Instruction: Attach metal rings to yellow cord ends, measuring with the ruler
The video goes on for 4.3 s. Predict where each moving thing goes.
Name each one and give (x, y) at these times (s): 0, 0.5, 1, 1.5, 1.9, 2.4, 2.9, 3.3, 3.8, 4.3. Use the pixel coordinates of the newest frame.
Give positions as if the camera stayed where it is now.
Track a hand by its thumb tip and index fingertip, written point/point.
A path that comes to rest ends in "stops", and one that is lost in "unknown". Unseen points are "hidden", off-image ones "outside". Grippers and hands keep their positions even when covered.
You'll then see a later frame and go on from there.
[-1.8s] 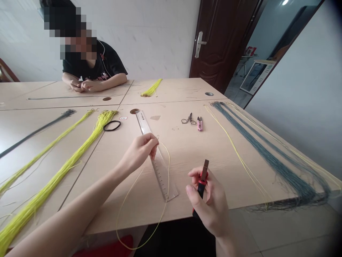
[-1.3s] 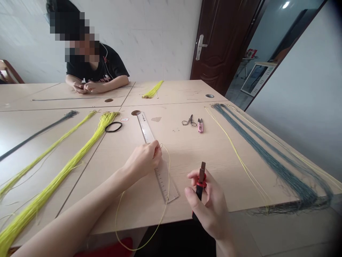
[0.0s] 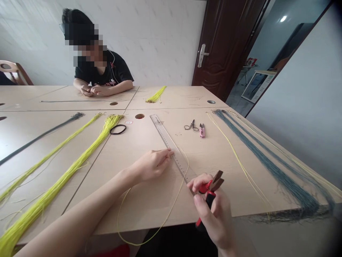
red and black pliers: (209, 195) (205, 192) (242, 195) (209, 190) (198, 186) (195, 184) (194, 183) (195, 186) (192, 185) (198, 184)
single yellow cord with metal ring: (168, 216) (175, 207) (173, 213) (170, 209) (169, 211) (169, 211) (170, 212) (175, 212) (178, 233) (179, 201)
left hand: (170, 158)/(172, 162) (172, 160)/(177, 160) (175, 152)/(175, 164) (179, 162)/(179, 174) (180, 168)/(179, 180) (181, 172)/(178, 183) (181, 169)/(177, 181) (173, 197)/(169, 206) (175, 199)/(174, 208) (170, 154)/(163, 170)
right hand: (194, 192)/(195, 190) (191, 190)/(195, 197) (240, 185)/(225, 193) (200, 189)/(199, 169) (196, 185)/(194, 163) (194, 183)/(192, 163) (193, 184)/(188, 173) (191, 188)/(189, 184) (192, 189)/(188, 188) (194, 189)/(191, 180)

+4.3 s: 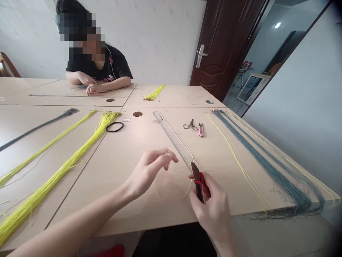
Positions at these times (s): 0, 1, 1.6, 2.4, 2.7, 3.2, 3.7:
red and black pliers: (199, 183) (195, 184) (226, 168) (223, 173) stops
left hand: (171, 153)/(164, 169) (184, 165)/(183, 172) (179, 161)/(177, 166) (187, 179)/(189, 182) (187, 179)/(189, 183) (185, 180)/(186, 183) (184, 181)/(185, 185)
right hand: (194, 188)/(191, 179) (192, 186)/(187, 181) (217, 171)/(226, 166) (194, 186)/(192, 181) (194, 185)/(192, 183) stops

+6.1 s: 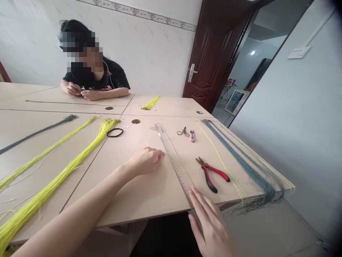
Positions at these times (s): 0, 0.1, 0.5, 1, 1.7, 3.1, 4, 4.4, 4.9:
red and black pliers: (209, 171) (209, 171) (209, 171) (209, 171) (195, 162) (175, 139) stops
clear plastic ruler: (176, 164) (175, 168) (177, 186) hidden hidden (205, 162) (198, 163) (199, 165) (199, 165)
single yellow cord with metal ring: hidden (135, 141) (121, 139) (119, 145) (159, 168) (143, 139) (152, 139) stops
right hand: (193, 214)/(189, 192) (194, 222)/(188, 202) (185, 221)/(190, 241) unknown

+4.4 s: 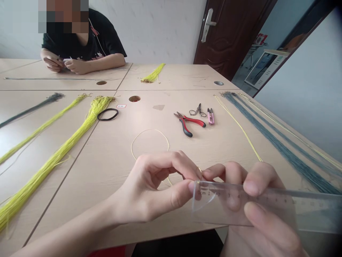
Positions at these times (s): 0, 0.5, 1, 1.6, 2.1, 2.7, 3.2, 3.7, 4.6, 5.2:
clear plastic ruler: (273, 208) (273, 209) (245, 128) (188, 163) stops
left hand: (198, 187)/(199, 196) (199, 187)/(199, 200) (183, 149)/(180, 160) (189, 153)/(182, 164) (198, 185)/(197, 191) (200, 185)/(198, 196) (201, 183)/(200, 194) (200, 189)/(198, 198) (196, 186)/(195, 194) (195, 187)/(193, 195)
right hand: (248, 201)/(256, 195) (248, 202)/(256, 196) (227, 187)/(209, 197) (190, 174)/(203, 196) (207, 175)/(207, 188) (209, 182)/(208, 189) (221, 186)/(211, 191) (215, 186)/(216, 210) (208, 188)/(209, 203) (208, 191)/(210, 207)

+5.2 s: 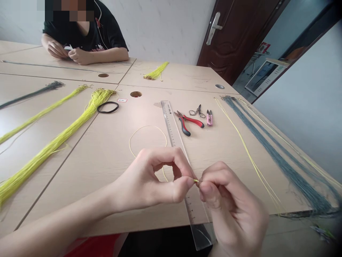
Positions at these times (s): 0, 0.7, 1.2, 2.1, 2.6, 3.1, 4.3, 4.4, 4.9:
left hand: (190, 180)/(187, 188) (189, 180)/(186, 185) (189, 180)/(187, 185) (188, 175)/(185, 185) (192, 175)/(186, 186) (197, 186)/(190, 197) (199, 186)/(186, 193) stops
right hand: (201, 185)/(203, 199) (200, 185)/(201, 198) (199, 181)/(199, 193) (201, 180)/(195, 189) (202, 185)/(197, 185) (198, 181)/(194, 186) (194, 181)/(191, 186) stops

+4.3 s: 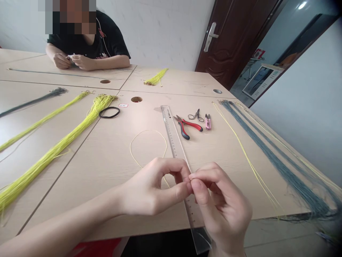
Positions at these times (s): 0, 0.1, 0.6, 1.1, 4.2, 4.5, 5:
single yellow cord with metal ring: (147, 130) (147, 130) (148, 130) (148, 130) hidden (293, 177) (241, 148)
left hand: (198, 188)/(186, 195) (198, 189)/(186, 196) (198, 189)/(187, 195) (195, 187)/(187, 195) (178, 147)/(170, 153) (177, 147)/(171, 152) (170, 141)/(167, 148)

